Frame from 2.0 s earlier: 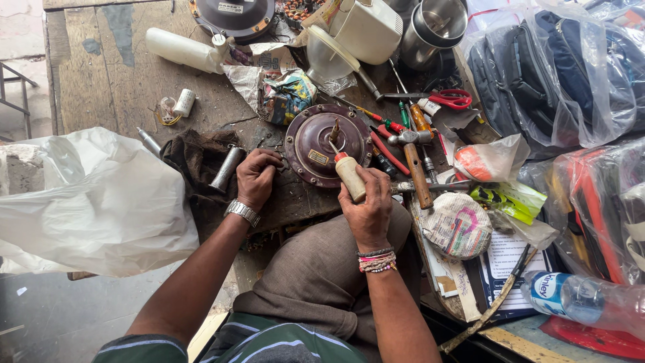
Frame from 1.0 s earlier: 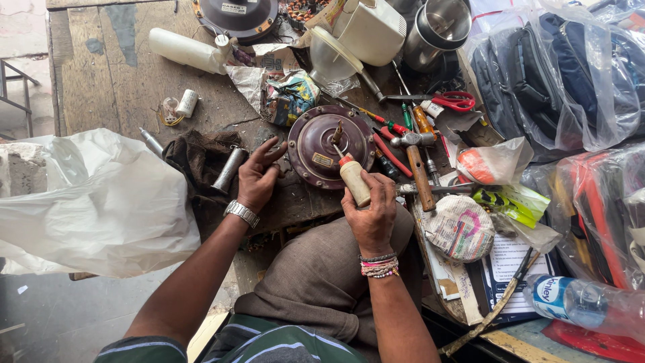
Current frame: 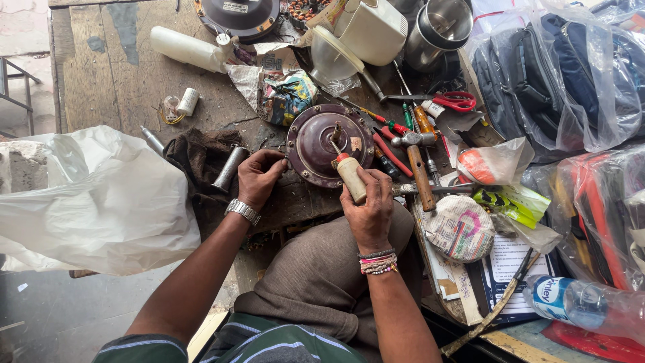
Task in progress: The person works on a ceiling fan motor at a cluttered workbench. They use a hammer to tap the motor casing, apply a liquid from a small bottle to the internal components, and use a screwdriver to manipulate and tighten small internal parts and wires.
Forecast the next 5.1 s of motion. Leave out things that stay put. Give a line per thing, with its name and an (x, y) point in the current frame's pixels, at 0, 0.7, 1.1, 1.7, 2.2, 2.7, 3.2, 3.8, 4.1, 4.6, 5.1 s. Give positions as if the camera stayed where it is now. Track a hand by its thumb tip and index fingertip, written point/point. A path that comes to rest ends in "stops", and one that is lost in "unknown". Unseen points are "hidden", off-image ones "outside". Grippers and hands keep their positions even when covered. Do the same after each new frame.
small oil bottle with red cap: (352, 176) (372, 172) (465, 127) (453, 145) (446, 145) stops
left hand: (284, 162)/(283, 156) (292, 161)/(273, 140) (291, 160)/(279, 144) (293, 162)/(280, 144) (296, 168)/(284, 136) (300, 174)/(282, 135) stops
right hand: (343, 186)/(359, 169) (363, 179)/(384, 169) (452, 135)/(494, 123) (457, 142)/(483, 121) (342, 131)/(350, 105) (327, 131)/(329, 122) (326, 134)/(327, 114) (393, 123)/(385, 124) (361, 126)/(365, 114) (326, 131)/(325, 123) (326, 135)/(327, 116)

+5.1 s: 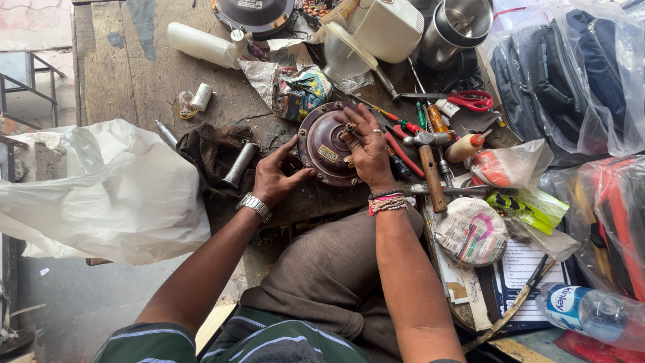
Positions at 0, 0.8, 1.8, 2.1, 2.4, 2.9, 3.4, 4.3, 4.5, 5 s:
right hand: (341, 136)/(343, 116) (333, 138)/(355, 127) (346, 139)/(346, 113) (338, 138)/(347, 128) (337, 139)/(349, 115) (365, 130)/(381, 118) (402, 125)/(413, 123) (388, 130)/(391, 126) (367, 148)/(363, 133) (397, 129)/(437, 110)

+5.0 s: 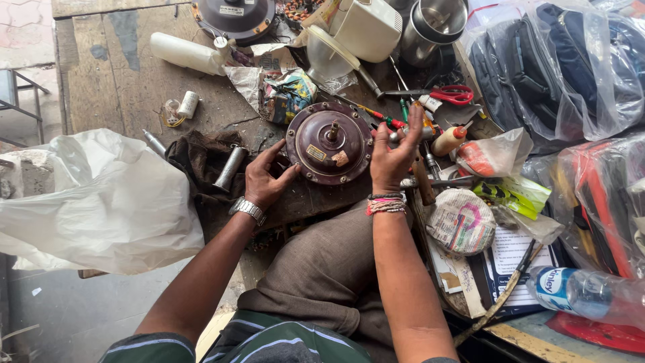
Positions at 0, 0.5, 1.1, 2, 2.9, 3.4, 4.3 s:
green-handled screwdriver: (405, 110) (405, 110) hidden hidden (372, 150) (338, 168) (376, 150)
left hand: (300, 168)/(283, 137) (296, 165)/(284, 142) (297, 166)/(285, 145) (297, 165)/(285, 145) (279, 157)/(276, 148) (322, 180)/(326, 175) (303, 160)/(304, 171)
right hand: (381, 126)/(419, 106) (412, 129)/(446, 120) (408, 110)/(411, 107) (393, 111)/(402, 100) (375, 145)/(377, 139) (341, 168)/(338, 159) (382, 142)/(375, 137)

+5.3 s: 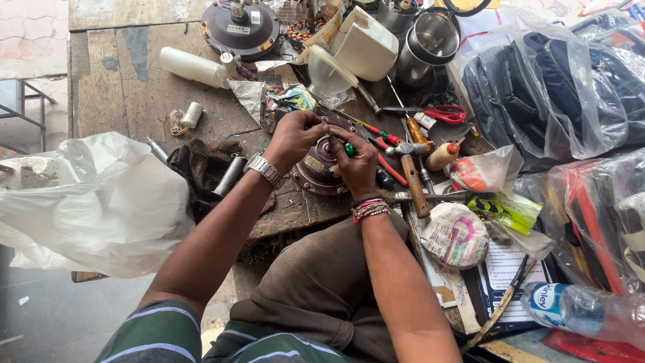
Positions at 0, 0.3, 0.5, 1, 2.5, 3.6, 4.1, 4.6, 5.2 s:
left hand: (328, 127)/(327, 131) (326, 133)/(339, 126) (326, 141)/(334, 133) (319, 132)/(315, 131) (321, 127)/(312, 134) (329, 135)/(328, 130) (332, 136)/(331, 133) (335, 140)/(333, 135) (331, 134)/(333, 134)
right hand: (329, 139)/(330, 128) (331, 142)/(333, 130) (333, 144)/(334, 130) (330, 144)/(333, 134) (330, 144)/(334, 135) (339, 139)/(344, 137) (337, 141)/(341, 140) (339, 142)/(341, 142) (345, 137)/(345, 138)

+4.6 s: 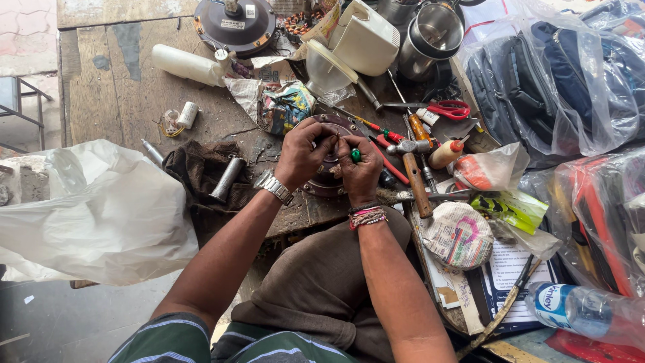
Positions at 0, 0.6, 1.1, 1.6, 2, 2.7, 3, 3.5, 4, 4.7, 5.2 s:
green-handled screwdriver: (354, 154) (356, 152) (357, 152) (355, 150) (357, 150) (358, 147) (363, 145) (361, 146) (362, 146) (371, 136) (385, 143)
left hand: (335, 139)/(333, 134) (330, 133)/(332, 133) (331, 135)/(333, 132) (333, 135)/(331, 131) (331, 136)/(328, 133) (325, 124)/(326, 121) (338, 126)/(337, 117) (333, 120)/(330, 122) (346, 116)/(341, 114) (333, 114)/(331, 107) (318, 114)/(319, 107)
right hand: (339, 141)/(342, 140) (345, 136)/(345, 136) (342, 140)/(343, 131) (335, 142)/(338, 127) (338, 140)/(338, 134) (342, 138)/(342, 136) (345, 135)/(344, 129) (345, 137)/(343, 133) (344, 137)/(343, 135) (363, 133)/(370, 118) (378, 132)/(389, 139)

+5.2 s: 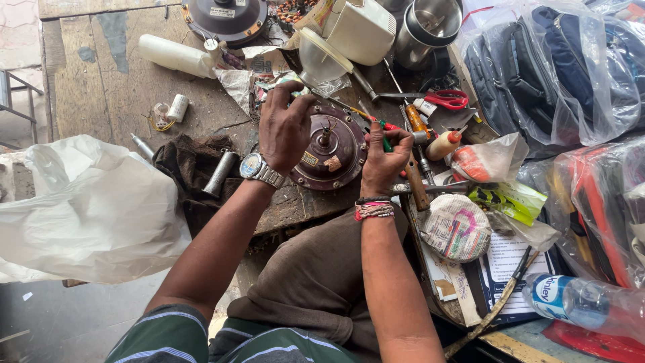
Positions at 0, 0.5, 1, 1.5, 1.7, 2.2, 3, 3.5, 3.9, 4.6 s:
green-handled screwdriver: (381, 135) (384, 127) (374, 141) (358, 155) (354, 155) (350, 154) (349, 156) (347, 155) (345, 154) (350, 158)
left hand: (311, 107)/(312, 100) (333, 136)/(319, 123) (331, 128)/(328, 117) (330, 119)/(327, 108) (330, 119)/(326, 109) (332, 121)/(325, 112) (334, 121)/(325, 112) (333, 123)/(328, 114) stops
right hand: (374, 124)/(385, 131) (377, 126)/(382, 117) (365, 134)/(372, 121) (345, 149)/(351, 142) (341, 150)/(347, 142) stops

